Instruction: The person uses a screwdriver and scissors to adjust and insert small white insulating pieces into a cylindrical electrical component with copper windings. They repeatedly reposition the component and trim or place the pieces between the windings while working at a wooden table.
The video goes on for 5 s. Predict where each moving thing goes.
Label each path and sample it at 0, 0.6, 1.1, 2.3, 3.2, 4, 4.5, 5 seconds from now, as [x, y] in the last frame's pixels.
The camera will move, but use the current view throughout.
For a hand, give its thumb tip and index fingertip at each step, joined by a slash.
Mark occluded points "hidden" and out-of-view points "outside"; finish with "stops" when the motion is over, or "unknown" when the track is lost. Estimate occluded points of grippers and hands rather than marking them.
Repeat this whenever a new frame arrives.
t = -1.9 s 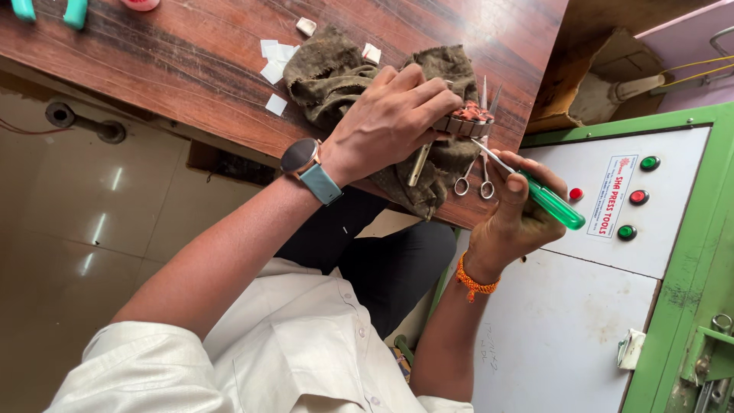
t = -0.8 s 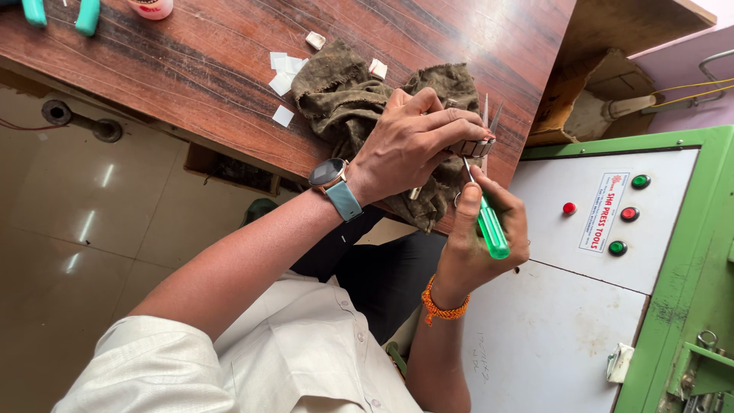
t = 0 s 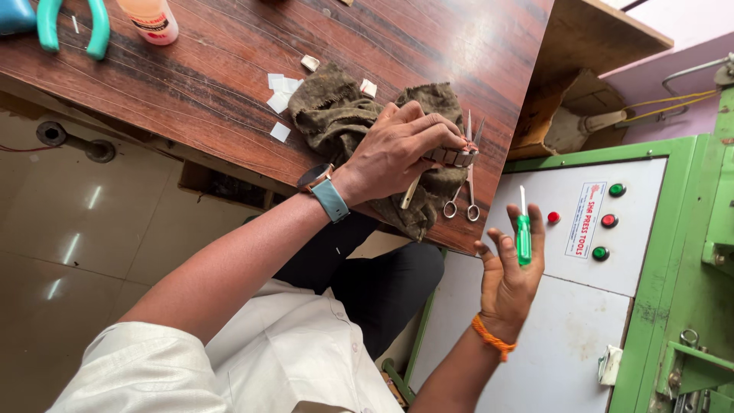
motor stator with copper windings and shaft: [447, 155] [442, 154] [441, 156] [434, 144] [448, 113] [427, 122] [425, 112] [402, 106]
green-handled screwdriver: [523, 229] [457, 207] [470, 213] [469, 174] [471, 222] [464, 246] [430, 170] [412, 174]
dirty olive cloth rag: [344, 120] [344, 120] [344, 120] [344, 120] [356, 142] [392, 181] stops
left hand: [443, 166]/[462, 147] [438, 165]/[459, 146] [435, 165]/[459, 149] [435, 167]/[459, 145] [453, 174]/[488, 107] [398, 163]/[462, 104] [420, 159]/[449, 81] [411, 152]/[422, 78]
right hand: [505, 239]/[532, 211] [444, 208]/[458, 189] [459, 207]/[469, 191] [475, 186]/[475, 165] [484, 217]/[472, 203] [473, 240]/[463, 226] [429, 174]/[440, 143] [408, 175]/[421, 149]

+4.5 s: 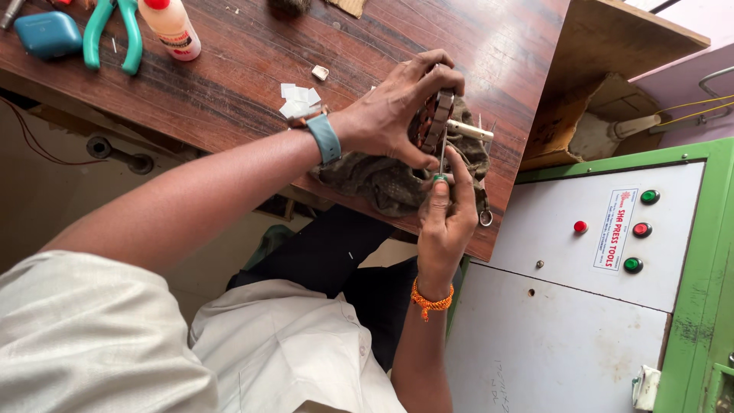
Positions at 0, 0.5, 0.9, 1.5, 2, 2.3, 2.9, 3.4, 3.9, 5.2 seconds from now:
motor stator with copper windings and shaft: [437, 118] [412, 113] [418, 115] [441, 112] [447, 111] [463, 121] [438, 121] [452, 126] [465, 131] [436, 116]
green-handled screwdriver: [440, 174] [419, 178] [434, 173] [449, 148] [451, 158] [424, 225] [493, 206] [449, 182] stops
steel scissors: [484, 206] [484, 206] [484, 206] [484, 206] [484, 206] [484, 206] [484, 206] [481, 166] stops
left hand: [433, 165]/[460, 87] [424, 159]/[431, 85] [424, 164]/[444, 81] [433, 159]/[464, 73] [447, 160]/[470, 76] [440, 153]/[484, 81] [416, 149]/[438, 103] [445, 151]/[452, 108] [460, 148]/[468, 120] [365, 113]/[357, 71]
right hand: [440, 179]/[451, 148] [420, 181]/[433, 154] [429, 175]/[441, 143] [439, 157]/[453, 130] [445, 162]/[459, 132] [419, 232]/[420, 204] [489, 209]/[497, 189] [477, 197]/[477, 184] [504, 182]/[501, 171] [511, 212]/[513, 190]

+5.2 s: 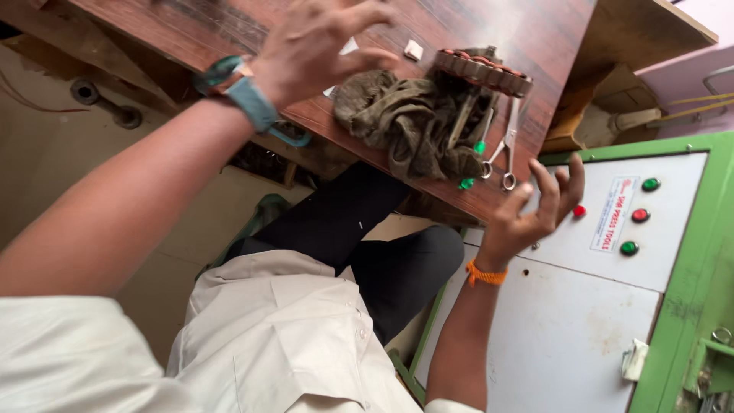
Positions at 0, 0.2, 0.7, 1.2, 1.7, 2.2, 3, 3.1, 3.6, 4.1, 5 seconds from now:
steel scissors: [508, 139] [508, 139] [512, 140] [506, 213] [492, 252] [432, 253] [428, 243] [428, 242] [421, 238] [414, 239] [514, 232]
small white insulating paper piece: [324, 86] [324, 86] [328, 128] [395, 203] [429, 211] [451, 219] [444, 215] [443, 214] [435, 207] [428, 210] [463, 187]
left hand: [395, 71]/[387, 26] [347, 120]/[341, 44] [339, 125]/[327, 122] [395, 197]/[401, 179] [429, 205]/[437, 199] [451, 218]/[460, 206] [447, 207]/[442, 208] [447, 208]/[443, 206] [436, 200]/[435, 202] [427, 201]/[424, 205] [458, 181]/[459, 188]
right hand: [528, 189]/[534, 165] [514, 204]/[513, 187] [497, 172]/[525, 159] [499, 253]/[532, 220] [438, 283]/[449, 262] [399, 295]/[404, 264] [392, 293]/[393, 254] [391, 292]/[391, 254] [388, 288]/[385, 250] [377, 288]/[378, 250] [478, 261]/[492, 240]

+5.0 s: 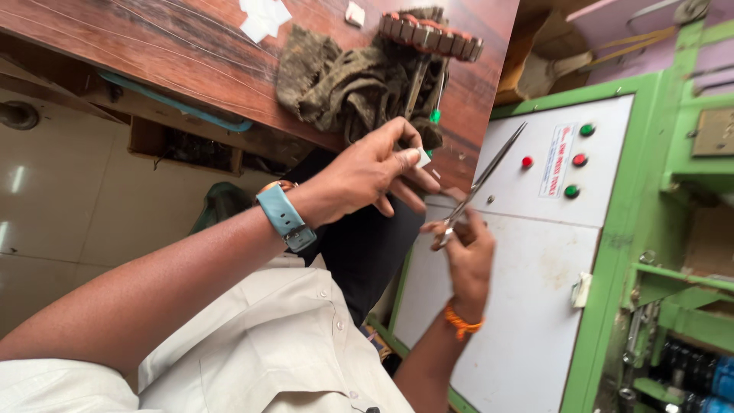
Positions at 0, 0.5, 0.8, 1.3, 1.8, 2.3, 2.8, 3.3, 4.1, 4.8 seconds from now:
steel scissors: [471, 193] [460, 136] [459, 123] stops
small white insulating paper piece: [421, 158] [417, 171] [419, 167] [435, 179] [448, 160] [421, 150] [408, 130] [471, 177] [454, 177] hidden
left hand: [415, 151]/[416, 157] [407, 169]/[410, 163] [407, 169]/[402, 164] [433, 178]/[433, 170] [441, 165]/[439, 163] [409, 148]/[406, 143] [406, 134]/[410, 128] [461, 180]/[471, 168] [452, 182]/[444, 178] [432, 164]/[434, 153]
right hand: [440, 224]/[450, 202] [474, 165]/[471, 150] [425, 167]/[428, 153] [437, 173]/[443, 175] [448, 159]/[458, 159] [428, 143]/[425, 139] [428, 159]/[420, 138] [465, 183]/[470, 178] [444, 184]/[459, 183] [446, 155]/[444, 150]

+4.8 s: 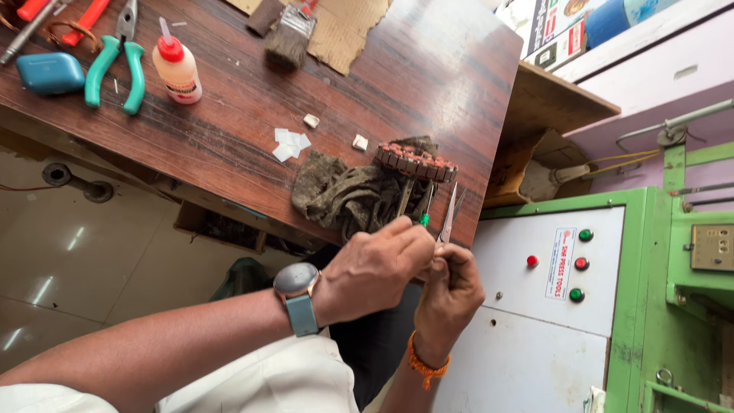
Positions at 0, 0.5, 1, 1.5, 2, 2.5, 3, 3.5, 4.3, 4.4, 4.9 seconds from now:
motor stator with copper windings and shaft: [415, 163] [415, 163] [415, 163] [415, 163] [428, 171] [430, 193] [418, 181] [420, 186] [416, 181] stops
small white insulating paper piece: hidden hidden hidden [435, 297] [450, 311] [447, 260] [425, 214] [427, 231] [438, 197] [435, 197] [434, 190]
left hand: [420, 263]/[420, 255] [426, 272]/[415, 256] [421, 298]/[425, 281] [414, 263]/[415, 238] [426, 179]/[447, 151] [446, 206]/[473, 153] [422, 192]/[433, 166] [417, 204]/[438, 172] [418, 196]/[426, 174] stops
right hand: [437, 255]/[436, 250] [434, 273]/[435, 268] [438, 297]/[431, 295] [444, 298]/[436, 295] [456, 316]/[454, 309] [449, 259]/[457, 260] [426, 213]/[431, 216] [425, 228]/[437, 230] [438, 197]/[447, 199] [438, 196]/[444, 197] [438, 195]/[444, 188]

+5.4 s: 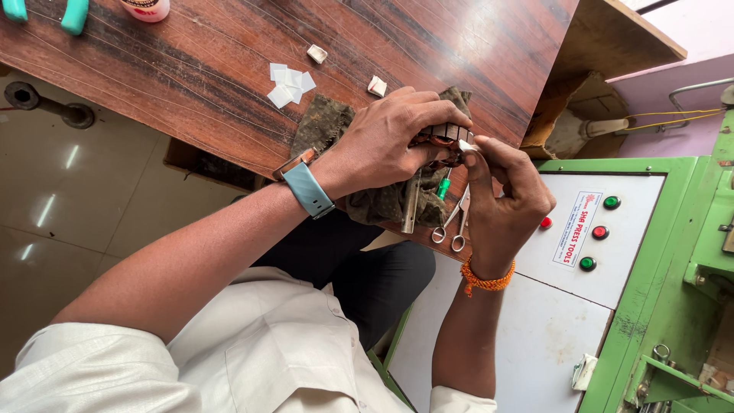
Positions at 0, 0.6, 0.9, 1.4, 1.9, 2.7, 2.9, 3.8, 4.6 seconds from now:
motor stator with copper windings and shaft: [442, 138] [438, 138] [442, 141] [450, 138] [455, 135] [454, 152] [446, 153] [428, 189] [431, 190]
small white insulating paper piece: [464, 146] [457, 149] [451, 154] [455, 148] [456, 146] [452, 162] [451, 166] hidden hidden
left hand: [440, 149]/[460, 124] [444, 148]/[459, 119] [437, 152]/[447, 130] [442, 150]/[444, 131] [443, 150]/[447, 123] [441, 176]/[447, 147] [448, 186]/[464, 140] [433, 210]/[421, 173] [426, 217]/[427, 175]
right hand: [471, 149]/[481, 142] [462, 152]/[472, 147] [458, 161]/[466, 154] [462, 157]/[468, 153] [458, 157]/[458, 146] [449, 160]/[484, 144] [444, 168]/[472, 138] [426, 209]/[451, 175] [434, 212]/[453, 183]

